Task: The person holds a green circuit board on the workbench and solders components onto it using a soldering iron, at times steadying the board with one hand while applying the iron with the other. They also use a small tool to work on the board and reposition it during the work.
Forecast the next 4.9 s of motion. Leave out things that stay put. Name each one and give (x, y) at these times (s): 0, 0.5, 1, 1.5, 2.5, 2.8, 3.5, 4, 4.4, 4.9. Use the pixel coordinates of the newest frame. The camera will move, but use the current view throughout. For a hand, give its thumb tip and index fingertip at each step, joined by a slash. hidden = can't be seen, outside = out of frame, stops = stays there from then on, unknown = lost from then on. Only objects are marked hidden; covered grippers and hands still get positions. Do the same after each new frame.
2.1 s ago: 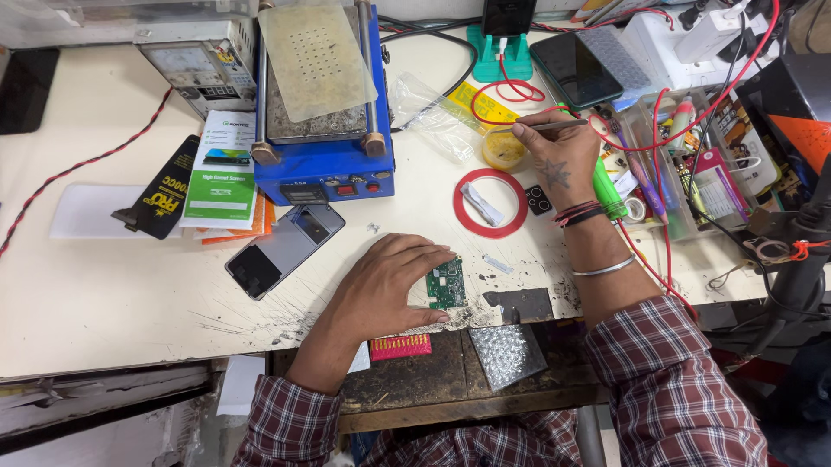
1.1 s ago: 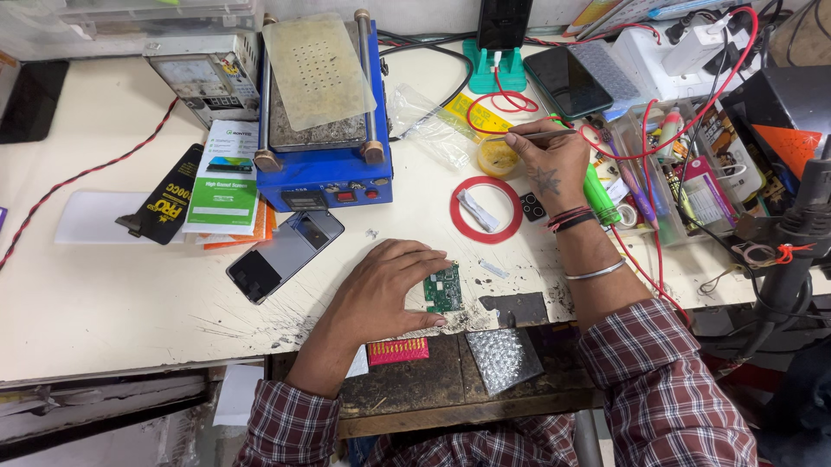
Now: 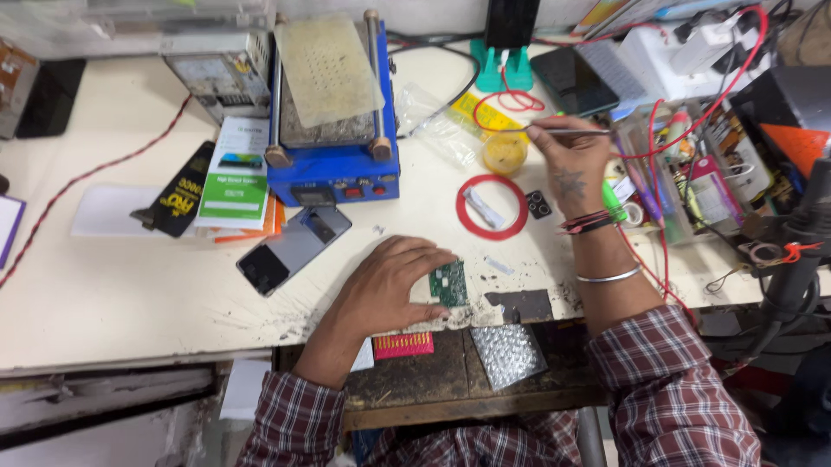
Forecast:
green circuit board: (448, 283) (453, 284) (454, 283) (454, 281) (470, 263) (467, 268) (459, 280) stops
metal tweezers: (556, 131) (560, 281) (565, 294) (560, 308) (530, 247) (521, 254) (497, 277) (497, 280) (499, 277) (502, 274)
left hand: (446, 319)/(454, 256) (449, 321)/(456, 256) (453, 319)/(457, 255) (452, 318)/(459, 254) (467, 292)/(471, 237) (464, 296)/(469, 238) (456, 311)/(459, 249) stops
right hand: (524, 124)/(530, 114) (546, 280)/(554, 269) (608, 344)/(560, 275) (571, 326)/(558, 297) (544, 251)/(544, 249) (540, 262)/(531, 253) (528, 283)/(505, 273) (526, 286)/(504, 276) (532, 283)/(508, 272) (532, 284)/(512, 267)

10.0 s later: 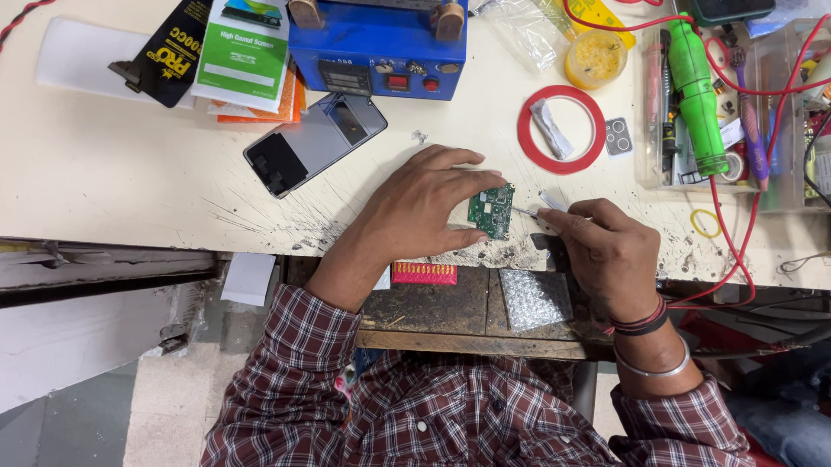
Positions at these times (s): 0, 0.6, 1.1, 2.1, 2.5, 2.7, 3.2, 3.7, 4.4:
green circuit board: (491, 210) (491, 210) (490, 210) (476, 210) (463, 209) (458, 210) (459, 212) (460, 210) (452, 211)
metal tweezers: (530, 214) (530, 217) (528, 216) (519, 216) (509, 218) stops
left hand: (481, 243)/(500, 180) (480, 243)/(500, 179) (478, 242)/(498, 181) (460, 243)/(483, 182) (448, 244)/(470, 181) (443, 244)/(466, 181) (450, 244)/(469, 183) (451, 241)/(468, 180) (445, 243)/(459, 180)
right hand: (558, 226)/(546, 211) (562, 230)/(546, 213) (560, 229)/(544, 212) (546, 229)/(528, 214) (530, 234)/(511, 216) (524, 237)/(507, 219) (525, 235)/(507, 219) (528, 232)/(509, 213) (520, 234)/(501, 214)

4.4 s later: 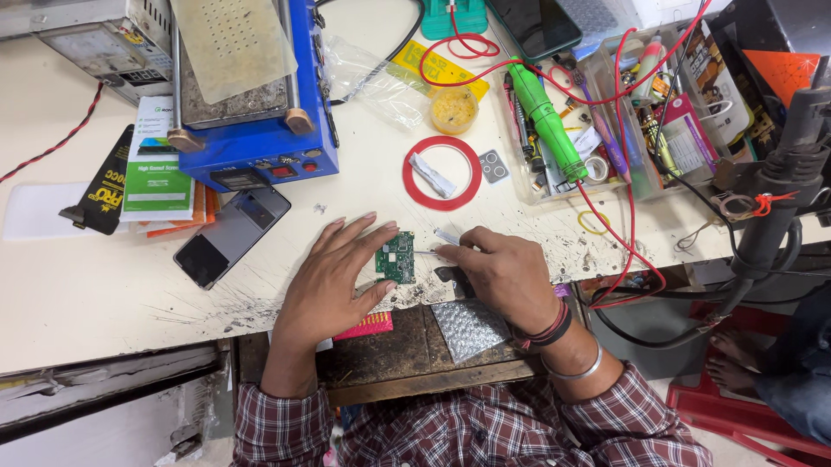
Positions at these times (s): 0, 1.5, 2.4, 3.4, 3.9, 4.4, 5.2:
green circuit board: (396, 258) (437, 254) (436, 251) (424, 249) stops
metal tweezers: (431, 252) (499, 230) (499, 230) (453, 230) (443, 248) stops
left hand: (397, 289)/(395, 228) (439, 285)/(435, 224) (439, 281)/(434, 223) (424, 279)/(415, 213) stops
right hand: (465, 264)/(440, 250) outside unknown

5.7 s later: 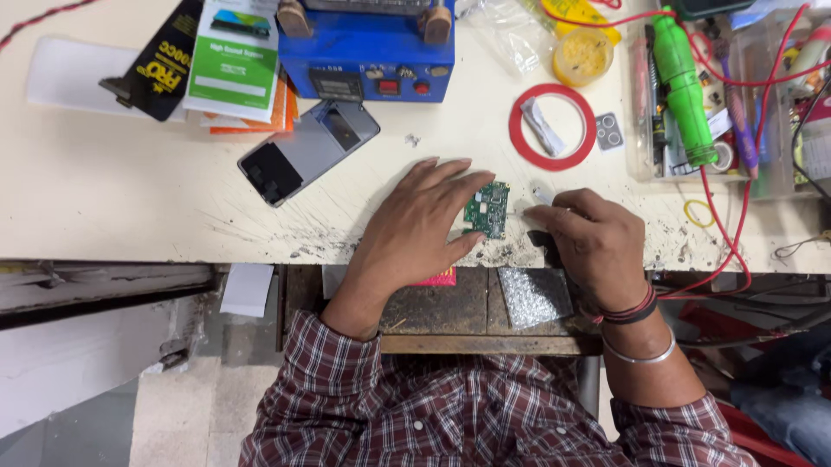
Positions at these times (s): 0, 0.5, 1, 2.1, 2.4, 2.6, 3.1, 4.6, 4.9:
metal tweezers: (517, 214) (516, 214) (517, 213) (519, 212) (518, 211) (520, 211) (519, 212) (541, 199) (524, 208)
left hand: (480, 239)/(485, 172) (479, 241)/(485, 174) (480, 241)/(485, 174) (481, 240)/(486, 174) (480, 238)/(485, 173) (479, 239)/(485, 174) (479, 239)/(485, 173) (481, 245)/(473, 158) (481, 249)/(472, 159)
right hand: (548, 219)/(534, 210) (546, 217)/(531, 209) (545, 215)/(532, 206) (549, 218)/(535, 207) (547, 217)/(536, 206) (548, 217)/(535, 206) (547, 218)/(533, 207) (554, 205)/(553, 193) (543, 210)/(539, 203)

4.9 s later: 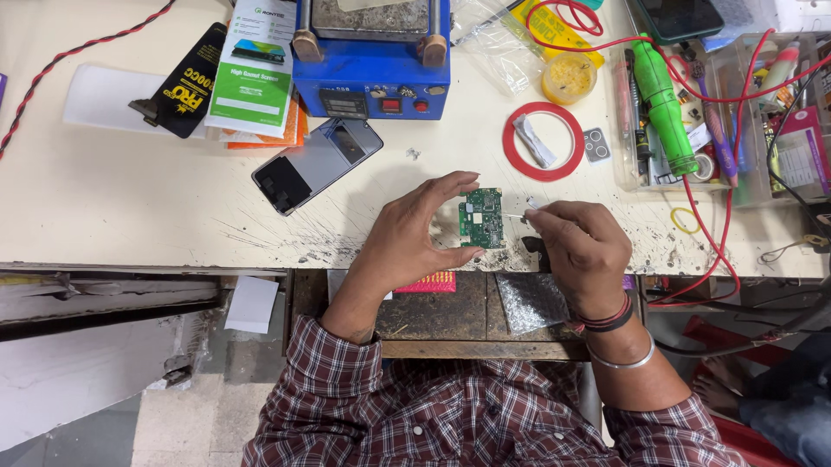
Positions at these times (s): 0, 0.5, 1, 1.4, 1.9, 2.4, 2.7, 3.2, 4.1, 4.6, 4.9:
green circuit board: (482, 218) (481, 219) (479, 215) (455, 219) (450, 216) (458, 213) (455, 211) (464, 216) stops
metal tweezers: (519, 217) (520, 216) (527, 206) (542, 225) stops
green-handled soldering iron with black cord: hidden hidden hidden hidden hidden hidden outside (603, 259) (598, 252) stops
left hand: (480, 259)/(470, 172) (480, 260)/(468, 171) (479, 254)/(469, 172) (453, 250)/(455, 185) (450, 253)/(448, 176) (459, 250)/(455, 174) (457, 248)/(453, 173) (463, 248)/(466, 180) (474, 250)/(478, 184) stops
right hand: (539, 221)/(535, 213) (540, 224)/(536, 218) (547, 218)/(543, 210) (638, 227)/(648, 212) outside outside outside (596, 262)/(595, 245) (598, 244)/(593, 245) (593, 241)/(589, 243) (591, 242)/(585, 242)

